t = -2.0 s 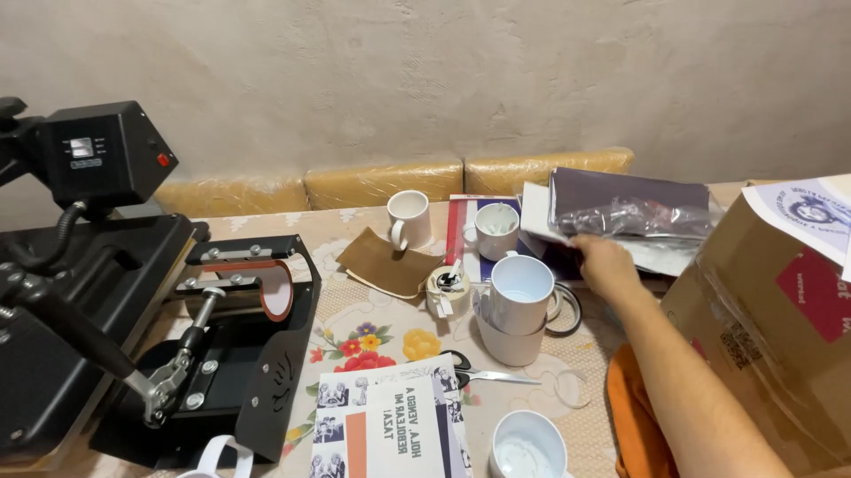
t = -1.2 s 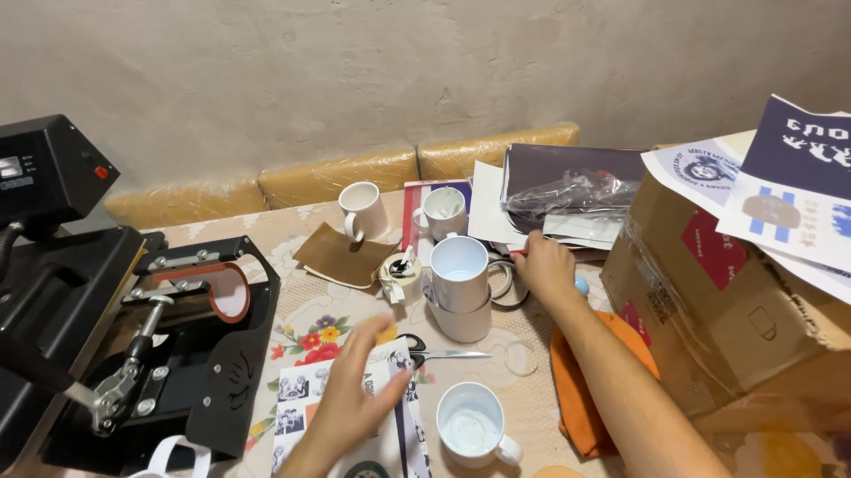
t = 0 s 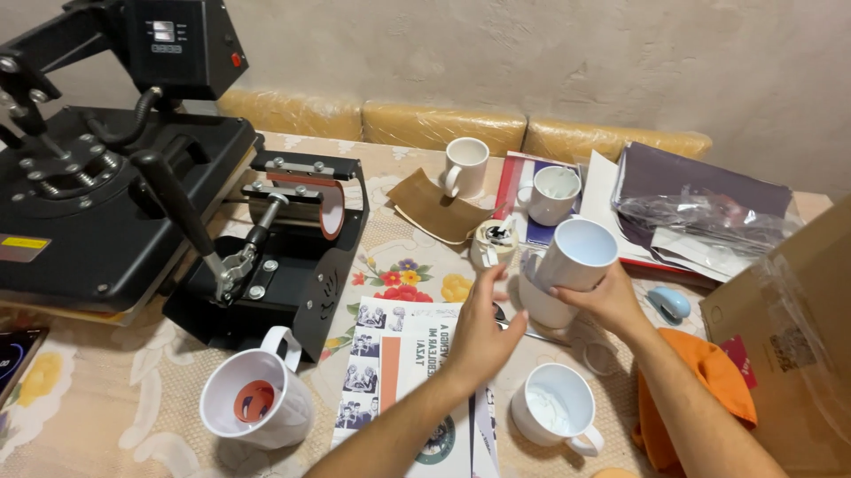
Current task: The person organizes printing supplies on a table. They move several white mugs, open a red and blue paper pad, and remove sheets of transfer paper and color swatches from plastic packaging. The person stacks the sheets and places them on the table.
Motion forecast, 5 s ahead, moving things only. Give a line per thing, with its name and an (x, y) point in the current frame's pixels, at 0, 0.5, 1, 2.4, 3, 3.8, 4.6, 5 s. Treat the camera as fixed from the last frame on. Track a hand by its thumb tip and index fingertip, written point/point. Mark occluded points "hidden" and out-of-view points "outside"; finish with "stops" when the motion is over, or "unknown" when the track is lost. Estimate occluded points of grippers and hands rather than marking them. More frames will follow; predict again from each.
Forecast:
stack of two white mugs: (568, 272) (521, 153) (406, 157) (411, 167) stops
white mug with scraps inside: (553, 194) (553, 194) (553, 194) (553, 194) (542, 193) (641, 308) (670, 367) (675, 350)
blue ART-JET paper pack: (545, 210) (545, 210) (545, 210) (545, 210) (545, 210) (545, 210) (554, 193) (562, 189)
left hand: (522, 318)/(502, 265) (404, 432)/(404, 405) unknown
right hand: (548, 292)/(582, 238) (499, 168)/(528, 125) (386, 162)/(429, 143) (482, 266)/(498, 226) (542, 207)/(543, 198) (651, 336)/(655, 339) (699, 398)/(686, 397) (684, 385)/(688, 381)

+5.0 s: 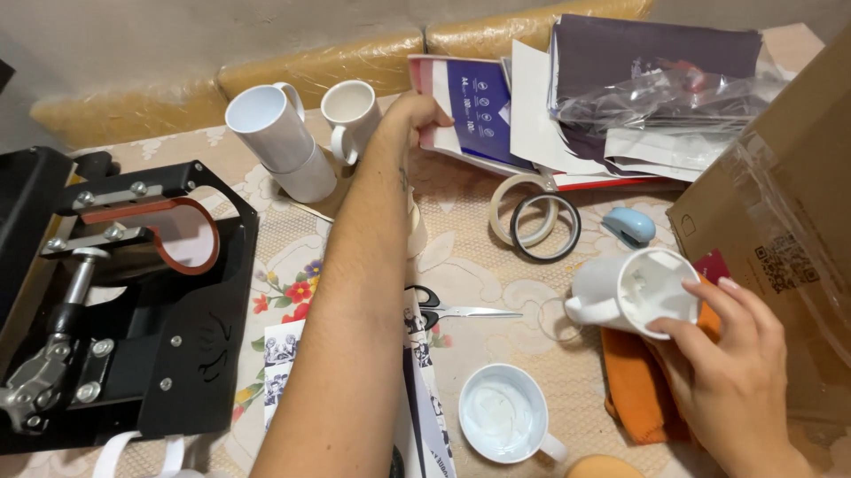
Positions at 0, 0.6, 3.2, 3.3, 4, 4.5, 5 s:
white mug with scraps inside: (638, 292) (596, 247) hidden hidden (606, 247) stops
white mug with bluish interior: (504, 413) (504, 413) (474, 218) (460, 238) (443, 264) stops
red folder with plastic sleeves: (592, 179) (510, 164) hidden outside outside outside outside
blue ART-JET paper pack: (476, 113) (471, 64) hidden outside outside hidden hidden
left hand: (447, 125)/(449, 108) (413, 40)/outside (495, 251)/(463, 178) (492, 264)/(451, 196) outside outside outside/(341, 446)
right hand: (655, 333)/(660, 326) (573, 259)/(575, 221) unknown

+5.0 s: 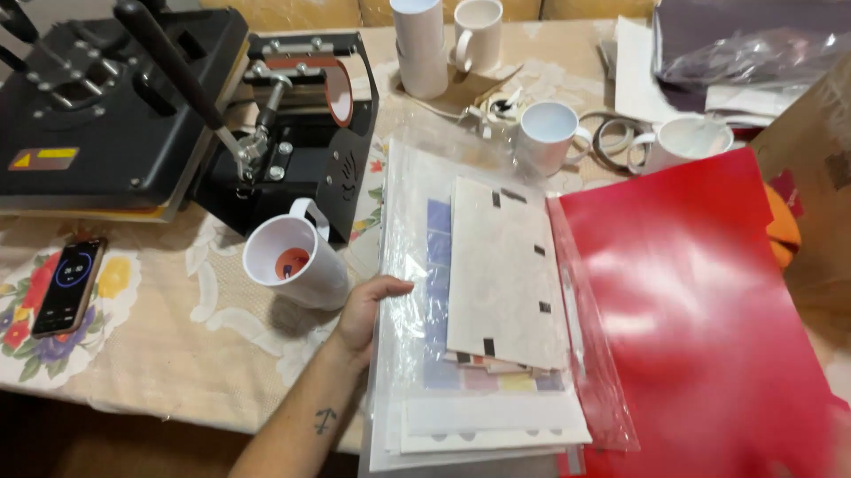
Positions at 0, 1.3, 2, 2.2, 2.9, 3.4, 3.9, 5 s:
red folder with plastic sleeves: (578, 319) (595, 315) (597, 318) (589, 312) (573, 300) (573, 300) (536, 301) (530, 305)
left hand: (406, 287)/(423, 278) (526, 309)/(522, 243) (585, 377)/(614, 333) (491, 335)/(484, 270) (418, 333)/(415, 281) (402, 307)/(393, 318) (427, 262)/(436, 239) (506, 356)/(538, 319)
right hand: (726, 474)/(770, 382) (640, 316)/(626, 328) (743, 311)/(753, 274) (741, 314)/(794, 250) (487, 338)/(492, 301) (426, 267)/(436, 287) (587, 236)/(589, 250) (548, 268)/(535, 263)

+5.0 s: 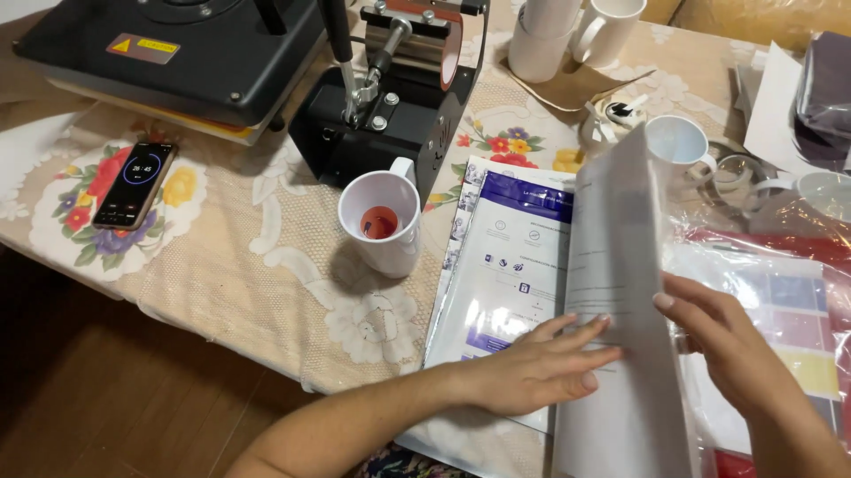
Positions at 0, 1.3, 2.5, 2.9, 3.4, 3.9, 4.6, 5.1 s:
red folder with plastic sleeves: (625, 332) (724, 343) (687, 347) (729, 325) (729, 311) (730, 331) (794, 354) (746, 363)
blue ART-JET paper pack: (519, 285) (624, 299) (549, 301) (528, 294) (527, 272) (634, 60) (651, 303) (609, 258)
left hand: (596, 381)/(626, 348) (629, 468)/(667, 388) (472, 254)/(506, 263) (481, 292)/(484, 280) (454, 286)/(453, 285) (452, 144)/(462, 120) (425, 311)/(436, 276) (449, 243)/(460, 190)
right hand: (652, 298)/(629, 287) (641, 310)/(672, 320) (677, 325)/(672, 302) (770, 332)/(767, 309) (779, 341)/(771, 316) (667, 315)/(659, 288) (751, 345)/(736, 317) (673, 311)/(659, 283)

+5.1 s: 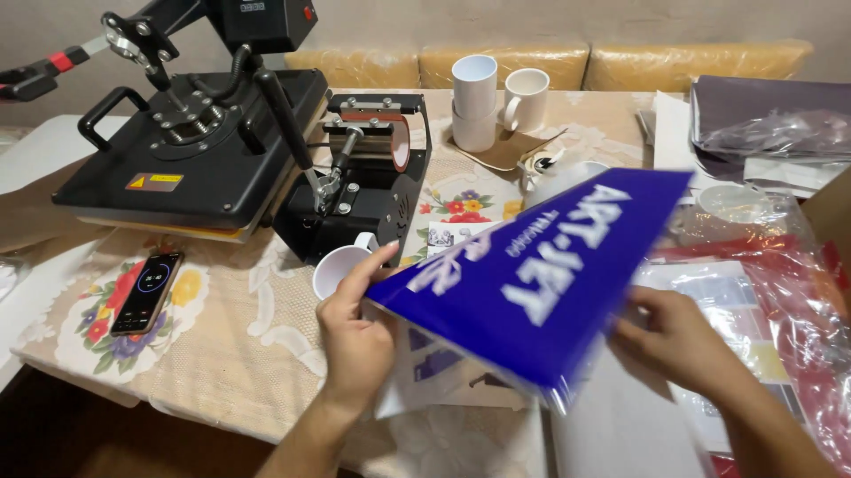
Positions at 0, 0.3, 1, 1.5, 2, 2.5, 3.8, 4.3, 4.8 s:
red folder with plastic sleeves: (678, 358) (684, 341) (624, 356) (613, 348) (598, 354) (583, 365) (691, 364) stops
blue ART-JET paper pack: (532, 285) (471, 323) (433, 270) stops
color swatch sheet: hidden hidden (552, 352) (569, 363) (586, 374) (604, 385) (549, 357) (508, 320) (620, 302)
left hand: (396, 294)/(393, 250) (414, 339)/(406, 300) (495, 297)/(523, 295) (520, 322)/(534, 328) (483, 325)/(469, 286) (529, 325)/(536, 320) (499, 327)/(505, 310) (449, 321)/(452, 296) (472, 311)/(479, 298)
right hand: (615, 324)/(600, 301) (704, 326)/(693, 291) (549, 342)/(550, 282) (595, 344)/(587, 267) (640, 336)/(652, 260) (550, 347)/(579, 271) (628, 345)/(632, 285) (611, 360)/(632, 305) (696, 294)/(704, 315)

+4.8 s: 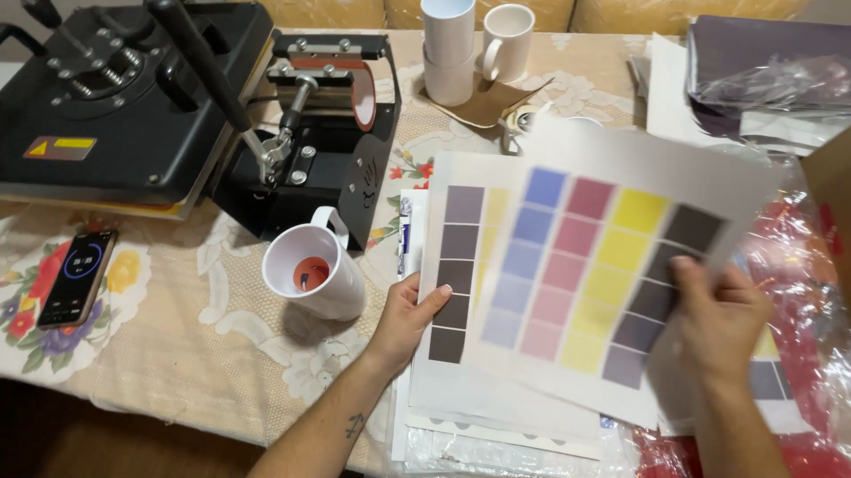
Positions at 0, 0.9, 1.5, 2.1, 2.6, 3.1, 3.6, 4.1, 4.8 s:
color swatch sheet: (605, 272) (565, 365) (532, 349) (630, 378) (651, 341) (634, 323) (636, 321) (652, 320) (645, 319)
color swatch sheet: (472, 285) (503, 257) hidden hidden hidden hidden hidden hidden hidden
paw print sheets: hidden hidden hidden (582, 321) (591, 319) (563, 317) (569, 315) (559, 324) (569, 320)
left hand: (449, 289)/(457, 273) (457, 302)/(463, 290) (450, 284)/(457, 277) (623, 352)/(583, 260) (609, 348)/(570, 266) (587, 347)/(548, 276) (569, 328)/(568, 289) (503, 308)/(528, 264) (575, 334)/(574, 289)
right hand: (685, 263)/(691, 285) (606, 297)/(599, 285) (585, 287)/(572, 285) (606, 275)/(586, 287) (621, 303)/(609, 317) (579, 306)/(570, 314) (584, 314)/(570, 297) (613, 316)/(664, 263) (593, 323)/(616, 259)

